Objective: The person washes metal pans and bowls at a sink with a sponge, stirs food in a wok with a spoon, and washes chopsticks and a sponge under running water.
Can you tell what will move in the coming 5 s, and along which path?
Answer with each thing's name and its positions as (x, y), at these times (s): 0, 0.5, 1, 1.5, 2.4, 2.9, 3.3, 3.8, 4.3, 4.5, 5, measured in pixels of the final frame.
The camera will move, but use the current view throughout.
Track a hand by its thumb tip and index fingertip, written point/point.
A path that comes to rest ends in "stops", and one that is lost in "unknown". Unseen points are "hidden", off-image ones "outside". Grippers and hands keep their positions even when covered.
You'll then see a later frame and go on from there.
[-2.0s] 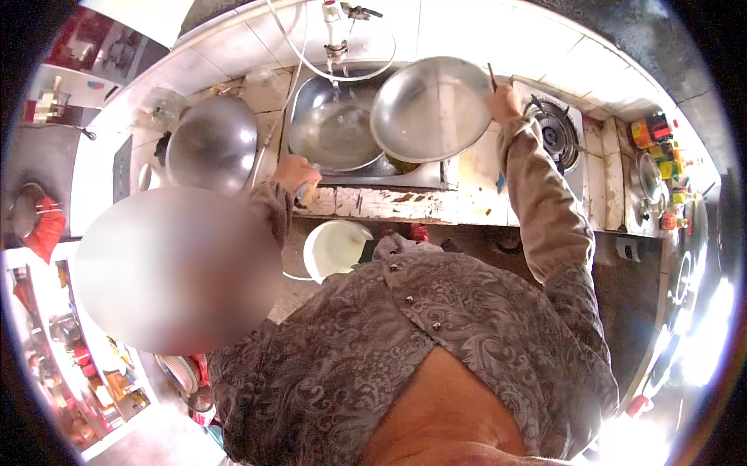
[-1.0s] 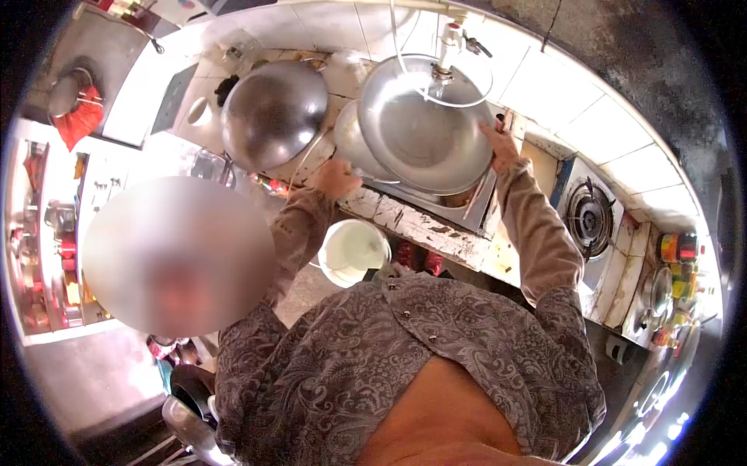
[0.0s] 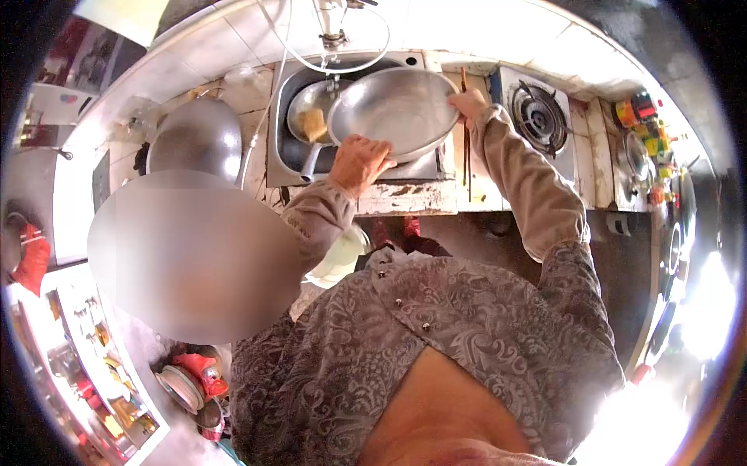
large steel bowl: (394, 113) (379, 127) (391, 158) (402, 151) (294, 414) outside outside outside outside hidden hidden
pair of brown chopsticks: (466, 130) (530, 173) (546, 235) (546, 227) (487, 180) (352, 267) (306, 278) (282, 332) (276, 373) (320, 359) (358, 193)
left hand: (388, 165)/(387, 144) (305, 165)/(320, 148) (339, 182)/(340, 177) (336, 179)/(347, 172) (301, 419)/(288, 417) outside outside outside outside outside (244, 418)/(233, 413)
right hand: (444, 95)/(448, 99) (532, 120)/(520, 128) (555, 183)/(546, 188) (554, 178)/(545, 181) (457, 149)/(460, 158) (294, 272)/(297, 269) (283, 290)/(285, 287) (269, 339)/(278, 338) (259, 375)/(264, 371) (280, 352)/(288, 351) (355, 150)/(347, 160)

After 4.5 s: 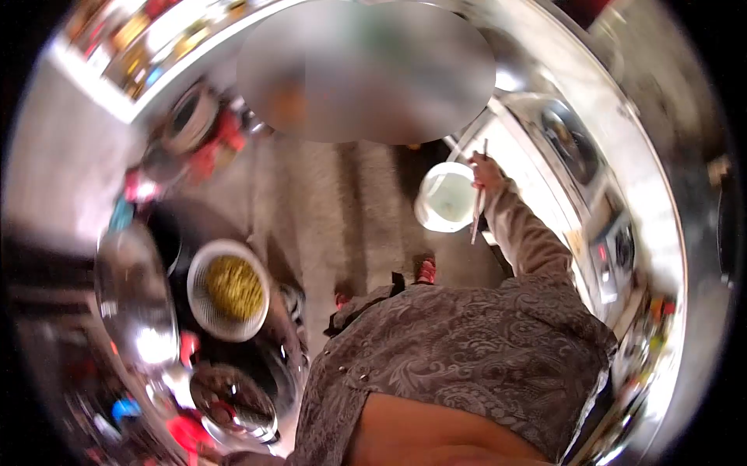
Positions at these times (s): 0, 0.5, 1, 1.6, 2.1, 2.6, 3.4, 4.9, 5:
small steel pan with handle: (566, 135) (566, 135) (566, 135) (570, 132) (578, 141) (579, 139) (583, 137) stops
yellow sponge: (561, 130) (561, 130) (561, 130) (561, 130) (561, 130) (562, 154) (580, 161) (571, 141) (573, 140)
pair of brown chopsticks: (480, 193) (570, 163) (568, 135) (579, 168) (587, 184) (600, 180) (602, 171) (601, 166) (600, 163)
left hand: (179, 393)/(168, 394) (354, 138)/(349, 125) (511, 139)/(514, 137) (554, 140)/(551, 133) (570, 141)/(569, 138) (570, 152)/(571, 151) (583, 155)/(584, 152) (575, 129)/(575, 127) (578, 126)/(578, 128)
right hand: (473, 153)/(470, 162) (586, 149)/(583, 147) (587, 129)/(583, 124) (578, 142)/(577, 145) (580, 165)/(580, 170) (592, 171)/(592, 174) (597, 171)/(598, 174) (598, 166)/(599, 172) (599, 164)/(601, 170)

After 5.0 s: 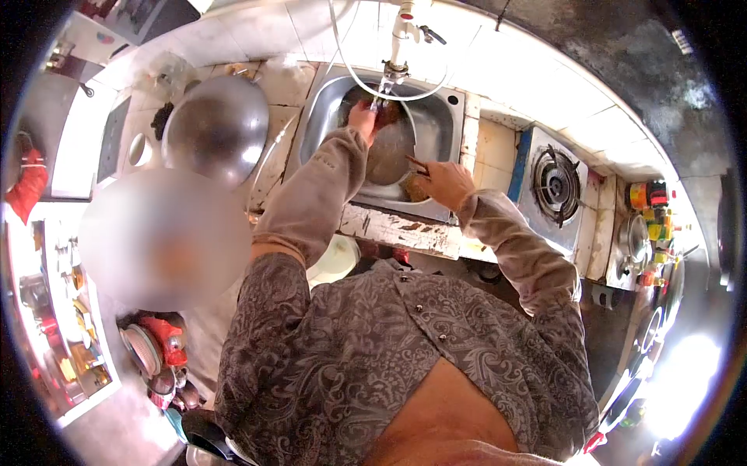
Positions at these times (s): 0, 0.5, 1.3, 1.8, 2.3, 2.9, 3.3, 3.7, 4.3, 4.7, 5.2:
small steel pan with handle: (383, 142) (374, 131) (378, 145) (368, 146) (375, 146) (386, 139) (390, 127) (393, 117) (390, 130) (375, 132) (386, 136)
yellow sponge: (384, 114) (369, 111) (344, 106) (354, 97) (369, 84) (343, 110) (359, 96) (411, 176) (327, 133) (371, 182) (346, 172)
pair of brown chopsticks: (425, 170) (432, 165) (427, 177) (450, 179) (458, 176) (442, 171) (435, 146) (472, 177) (450, 187) (451, 189) (440, 202)
left hand: (368, 103)/(373, 101) (336, 120)/(350, 122) (343, 107)/(345, 103) (358, 89)/(359, 94) (376, 97)/(381, 85) (346, 113)/(349, 110) (360, 107)/(352, 96) (402, 175)/(400, 175) (320, 136)/(318, 128) (376, 170)/(377, 160) (349, 157)/(347, 150)
right hand: (421, 179)/(434, 176) (427, 177)/(433, 176) (427, 190)/(429, 180) (427, 185)/(427, 172) (431, 177)/(433, 168) (438, 181)/(439, 168) (428, 161)/(434, 163) (444, 151)/(447, 161) (428, 162)/(420, 167) (429, 159)/(415, 168) (421, 159)/(409, 169)

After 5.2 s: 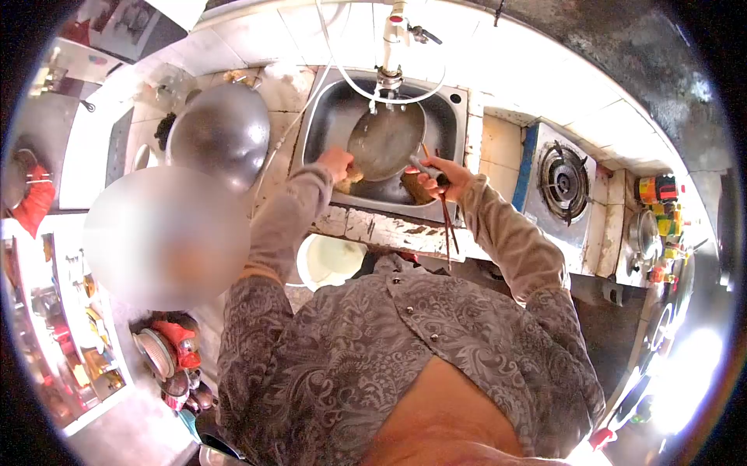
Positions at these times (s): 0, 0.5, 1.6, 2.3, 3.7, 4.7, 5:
yellow sponge: (349, 177) (329, 169) hidden hidden hidden hidden hidden
pair of brown chopsticks: (444, 206) (429, 158) hidden hidden (464, 455) (529, 463) (530, 465)
left hand: (351, 161)/(350, 154) (373, 176)/(377, 181) (391, 104)/(393, 105) (449, 36)/(448, 27) (597, 363)/(598, 359) (624, 419)/(626, 416) (624, 410)/(626, 407)
right hand: (423, 163)/(411, 173) (401, 141)/(404, 142) (413, 102)/(399, 104) (463, 134)/(451, 135) (466, 453)/(464, 454) (531, 460)/(528, 460) (532, 462)/(529, 462)

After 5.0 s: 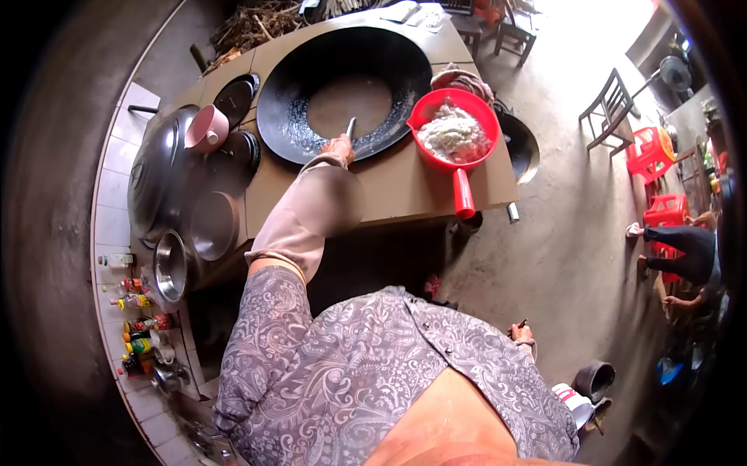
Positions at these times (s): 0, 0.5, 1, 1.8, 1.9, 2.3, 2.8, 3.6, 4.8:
pair of brown chopsticks: (522, 324) hidden hidden hidden hidden hidden hidden hidden (503, 319)
metal cooking spoon: (350, 128) (320, 108) (327, 107) (328, 124) (323, 110) (321, 117) (321, 108) (330, 121) (353, 110)
left hand: (346, 148)/(341, 142) (314, 124)/(314, 127) (319, 124)/(319, 127) (312, 135)/(314, 136) (314, 128)/(313, 129) (308, 129)/(310, 129) (311, 125)/(312, 127) (309, 132)/(314, 130) (335, 124)/(330, 126)
right hand: (512, 326)/(511, 329) (489, 322)/(489, 325) (489, 317)/(490, 321) (491, 310)/(491, 314) (491, 310)/(491, 314) (491, 312)/(491, 316) (492, 312)/(492, 316) (493, 313)/(493, 317) (494, 320)/(496, 324)

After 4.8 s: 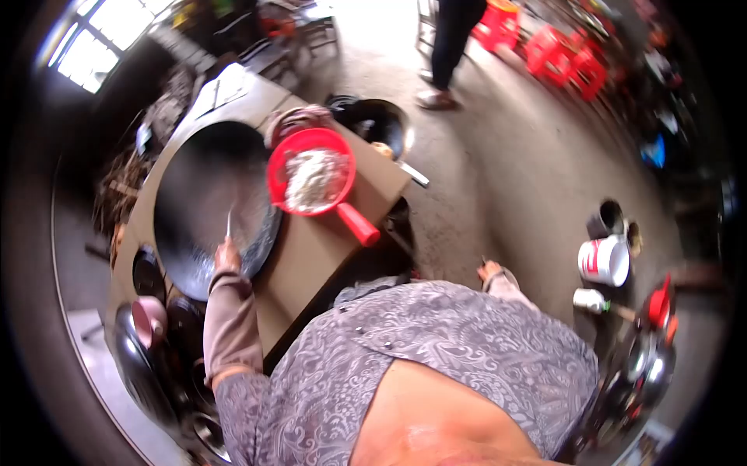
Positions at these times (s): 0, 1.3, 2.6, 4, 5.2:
pair of brown chopsticks: (484, 263) (501, 257) (556, 153) hidden hidden
metal cooking spoon: (230, 221) (217, 234) (372, 98) hidden hidden
left hand: (227, 244)/(226, 246) (222, 254)/(223, 255) (473, 101)/(467, 100) outside outside
right hand: (478, 271)/(483, 271) (496, 265)/(497, 267) (553, 156)/(554, 160) (475, 12)/(478, 12) (425, 0)/(428, 0)

